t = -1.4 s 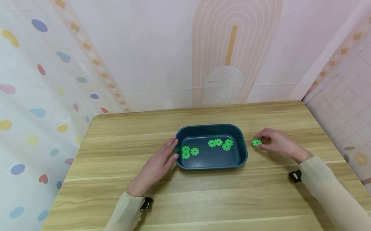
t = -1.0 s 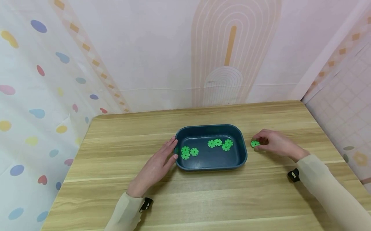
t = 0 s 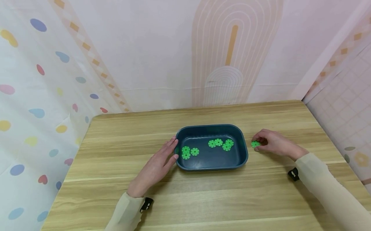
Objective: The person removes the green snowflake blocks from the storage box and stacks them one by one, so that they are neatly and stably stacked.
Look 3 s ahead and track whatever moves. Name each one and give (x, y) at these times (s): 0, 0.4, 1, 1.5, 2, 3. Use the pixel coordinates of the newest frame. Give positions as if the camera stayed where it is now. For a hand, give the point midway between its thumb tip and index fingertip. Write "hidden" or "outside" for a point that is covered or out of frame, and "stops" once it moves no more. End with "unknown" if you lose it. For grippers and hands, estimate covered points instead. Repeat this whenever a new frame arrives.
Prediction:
right hand: (244, 145) (245, 144) (243, 134) (220, 140) (201, 136) (179, 139)

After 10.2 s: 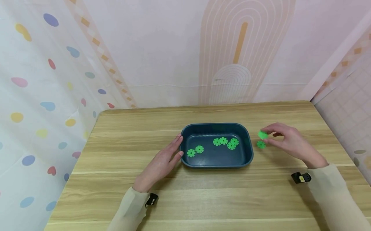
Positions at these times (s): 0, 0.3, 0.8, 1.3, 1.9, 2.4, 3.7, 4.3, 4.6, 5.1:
green snowflake block: (263, 135) (265, 138) (265, 141) (262, 143) stops
right hand: (253, 136) (255, 139) (255, 142) (253, 143) (251, 144) (252, 144) (251, 144) (251, 145) (251, 144) (253, 135)

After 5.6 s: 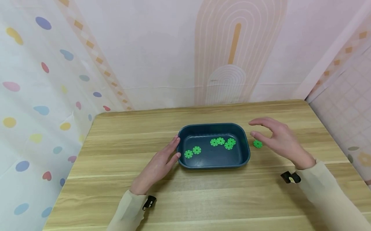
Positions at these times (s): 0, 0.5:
right hand: (240, 129) (221, 127)

